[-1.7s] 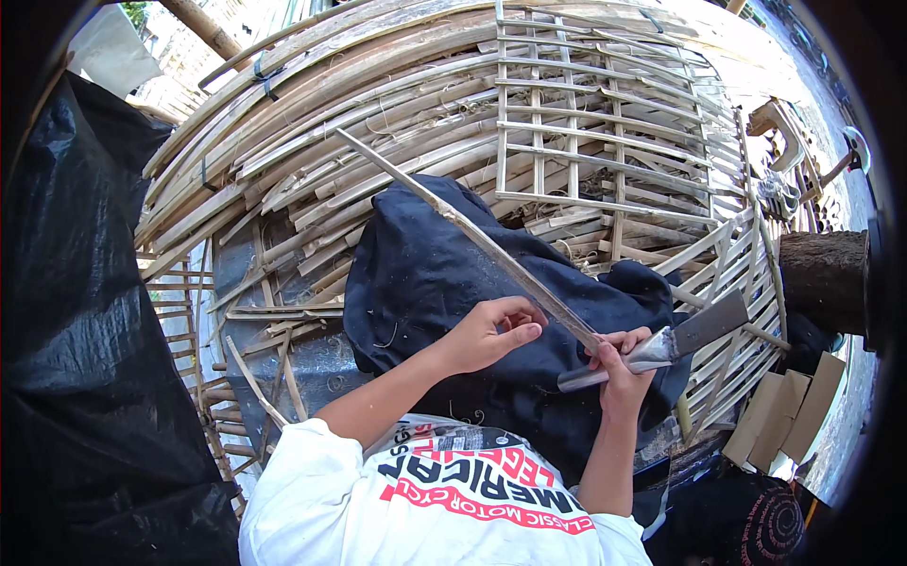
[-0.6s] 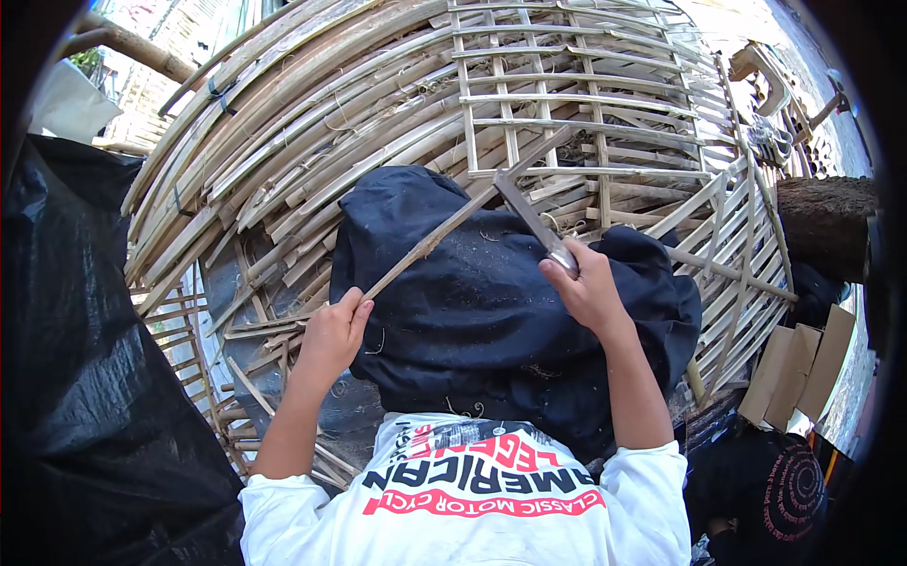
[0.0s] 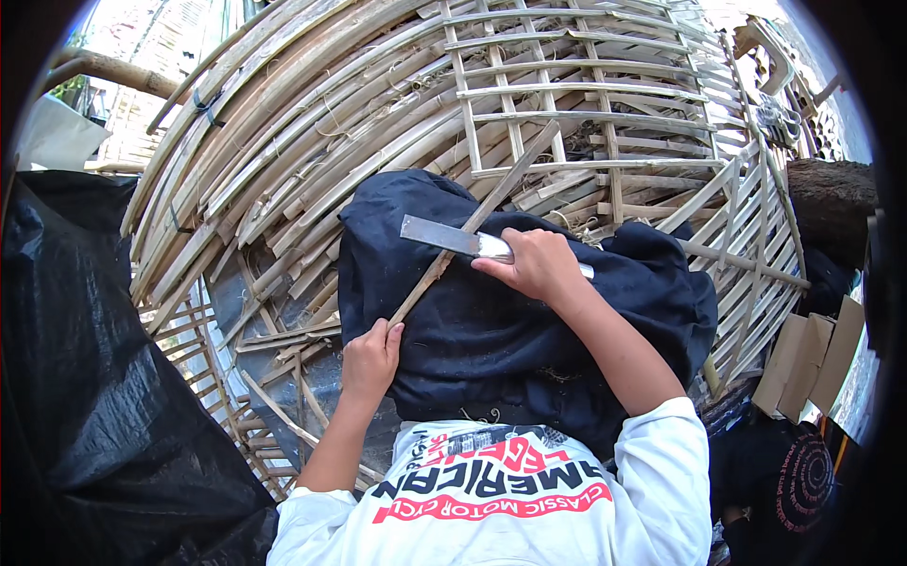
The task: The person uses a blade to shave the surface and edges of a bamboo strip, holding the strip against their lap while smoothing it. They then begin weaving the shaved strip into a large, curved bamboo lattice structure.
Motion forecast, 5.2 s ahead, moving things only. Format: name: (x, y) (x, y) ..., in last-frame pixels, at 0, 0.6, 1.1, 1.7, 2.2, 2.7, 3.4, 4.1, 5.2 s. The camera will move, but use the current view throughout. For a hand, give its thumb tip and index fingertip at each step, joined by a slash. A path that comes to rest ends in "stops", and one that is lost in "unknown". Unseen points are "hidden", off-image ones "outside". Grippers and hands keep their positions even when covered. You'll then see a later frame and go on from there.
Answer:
thin bamboo strip: (461, 238) (475, 222) (475, 216) (478, 221) (485, 236) (488, 239) (480, 237) stops
metal-handled flat blade knife: (486, 246) (574, 187) (491, 245) (526, 217) (569, 225) (600, 216) (579, 234) (526, 269) (552, 242)
right hand: (477, 265)/(516, 254) (561, 200)/(598, 209) (484, 263)/(525, 246) (531, 232)/(550, 210) (572, 232)/(565, 247) (590, 235)/(583, 250) (571, 250)/(563, 262) (527, 274)/(525, 282) (543, 260)/(544, 273)

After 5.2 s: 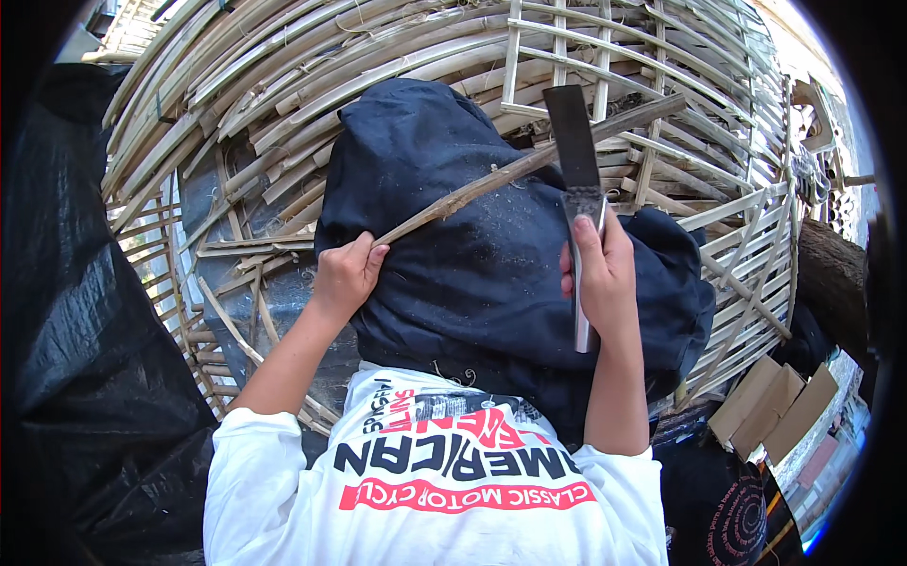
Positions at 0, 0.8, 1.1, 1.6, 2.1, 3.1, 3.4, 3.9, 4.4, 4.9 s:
thin bamboo strip: (492, 181) (482, 185) (481, 186) (485, 182) (490, 180) (481, 168) (487, 173) (481, 175) (470, 171) (469, 161)
metal-handled flat blade knife: (584, 202) (527, 229) (528, 232) (526, 227) (546, 219) (651, 160) (641, 172) (617, 179) (605, 172) (631, 161)
left hand: (385, 244)/(365, 255) (383, 247)/(364, 255) (383, 245)/(363, 254) (386, 243)/(366, 252) (389, 244)/(368, 251) (382, 221)/(363, 265) stops
right hand: (570, 219)/(565, 233) (529, 237)/(531, 250) (526, 243)/(529, 251) (532, 236)/(529, 248) (527, 241)/(524, 252) (653, 167)/(632, 186) (643, 173)/(627, 197) (619, 179)/(608, 200) (609, 174)/(596, 190) (633, 163)/(621, 186)

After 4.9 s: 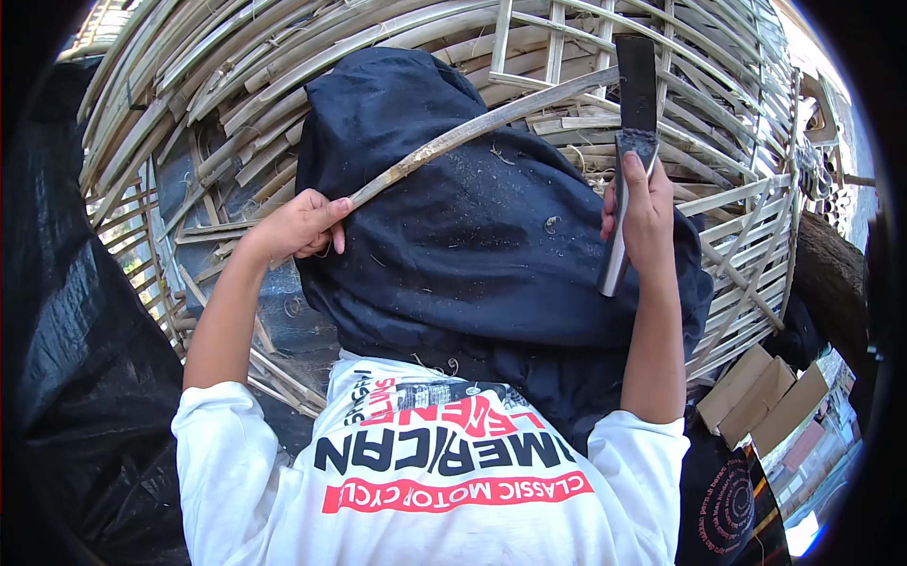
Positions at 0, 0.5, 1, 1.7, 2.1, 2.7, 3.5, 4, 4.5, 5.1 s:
metal-handled flat blade knife: (636, 146) (604, 155) (588, 153) (549, 157) (577, 143) (519, 158) (634, 136) (540, 166) (546, 152) (553, 150)
right hand: (640, 150)/(624, 173) (611, 158)/(597, 179) (589, 159)/(576, 171) (566, 155)/(557, 168) (561, 155)/(547, 170) (507, 169)/(503, 190) (619, 145)/(608, 162) (539, 177)/(546, 182) (563, 151)/(555, 162) (551, 157)/(550, 166)

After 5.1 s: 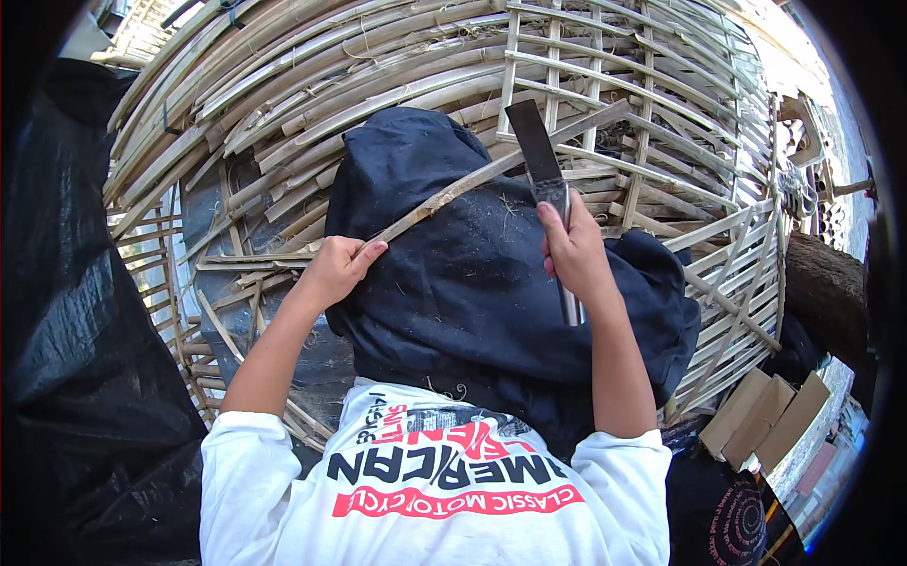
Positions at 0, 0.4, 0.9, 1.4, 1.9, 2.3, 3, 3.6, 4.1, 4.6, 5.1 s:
thin bamboo strip: (472, 180) (480, 175) (471, 167) (470, 176) (477, 170) (464, 208) (466, 199) (471, 192) (470, 194) (474, 181) (471, 180)
metal-handled flat blade knife: (550, 195) (596, 175) (550, 184) (530, 203) (515, 219) (499, 235) (569, 158) (500, 207) (530, 184) (549, 161) (559, 162)
left hand: (387, 242)/(362, 272) (388, 239)/(362, 270) (383, 238)/(359, 271) (385, 238)/(361, 271) (381, 251)/(363, 276) (382, 298)/(367, 312) (388, 290)/(373, 307) (381, 283)/(372, 314) (386, 282)/(375, 313) (392, 274)/(382, 306) (391, 270)/(380, 304)
right hand: (548, 201)/(548, 210) (569, 187)/(566, 197) (545, 200)/(549, 208) (515, 217)/(523, 221) (506, 236)/(527, 211) (515, 247)/(523, 230) (578, 174)/(579, 168) (523, 218)/(526, 194) (556, 193)/(561, 175) (563, 178)/(564, 162) (590, 163)/(593, 155)

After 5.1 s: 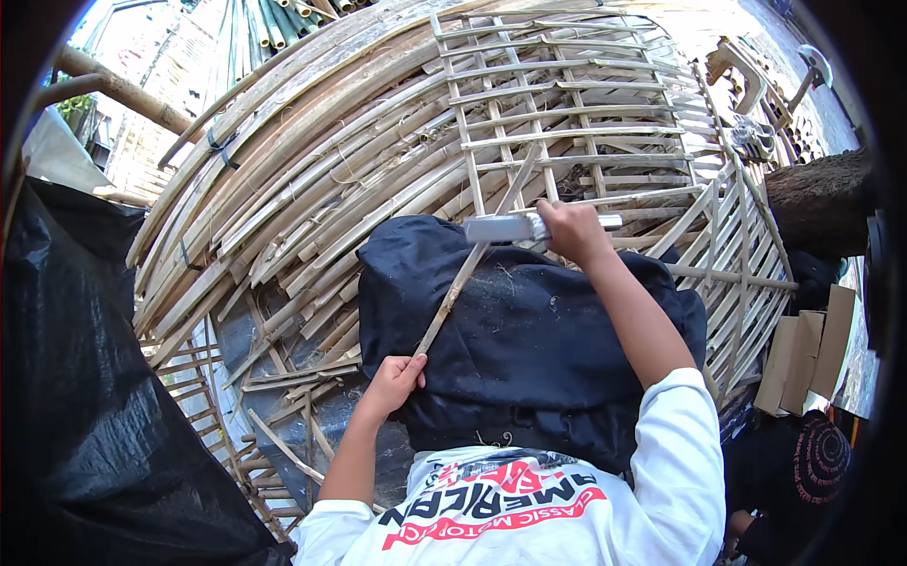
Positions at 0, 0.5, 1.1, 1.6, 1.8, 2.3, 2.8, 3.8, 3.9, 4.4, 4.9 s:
metal-handled flat blade knife: (536, 225) (590, 246) (522, 254) (500, 286) (505, 271) (545, 269) (565, 214) (590, 186) (625, 164) (498, 278) (653, 172)
right hand: (561, 216)/(561, 209) (569, 248)/(584, 255) (515, 267)/(540, 257) (491, 302)/(516, 281) (505, 275)/(528, 257) (531, 275)/(557, 269) (558, 218)/(582, 219) (575, 189)/(603, 196) (604, 173)/(629, 189) (488, 296)/(519, 273) (640, 172)/(665, 187)

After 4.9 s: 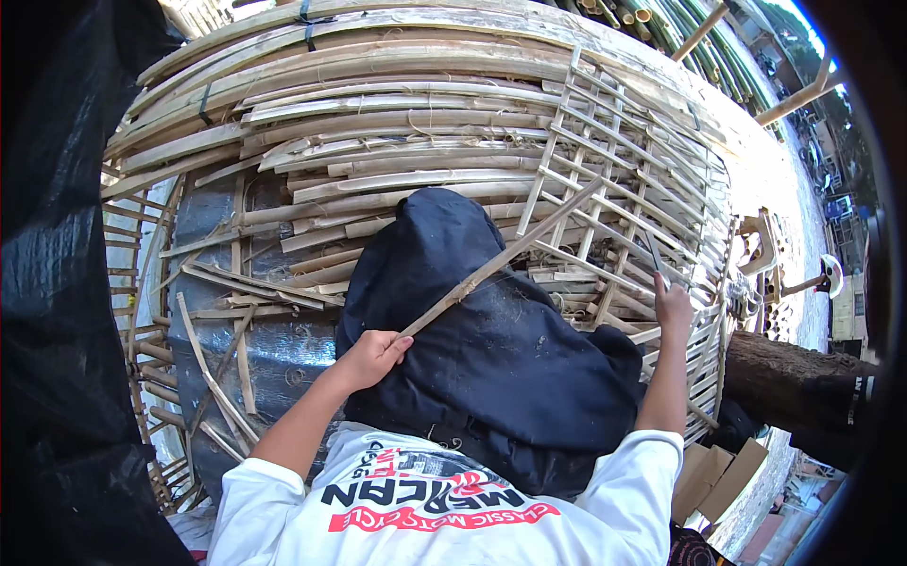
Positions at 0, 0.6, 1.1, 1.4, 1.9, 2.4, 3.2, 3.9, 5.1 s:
thin bamboo strip: (490, 267) (485, 268) (489, 287) (489, 297) (482, 295) (481, 296) (485, 285) (480, 283) (483, 275)
metal-handled flat blade knife: (662, 276) (534, 276) (643, 291) (590, 306) (535, 321) (511, 332) (516, 316) (508, 320) (510, 305)
left hand: (413, 337)/(400, 357) (417, 330)/(398, 356) (408, 333)/(383, 361) (404, 332)/(370, 362) stops
right hand: (655, 271)/(663, 292) (527, 279)/(552, 284) (628, 294)/(627, 294) (583, 308)/(572, 321) (534, 321)/(534, 330) (511, 331)/(509, 338) (503, 319)/(507, 330) (509, 316)/(512, 327) (497, 311)/(501, 321)

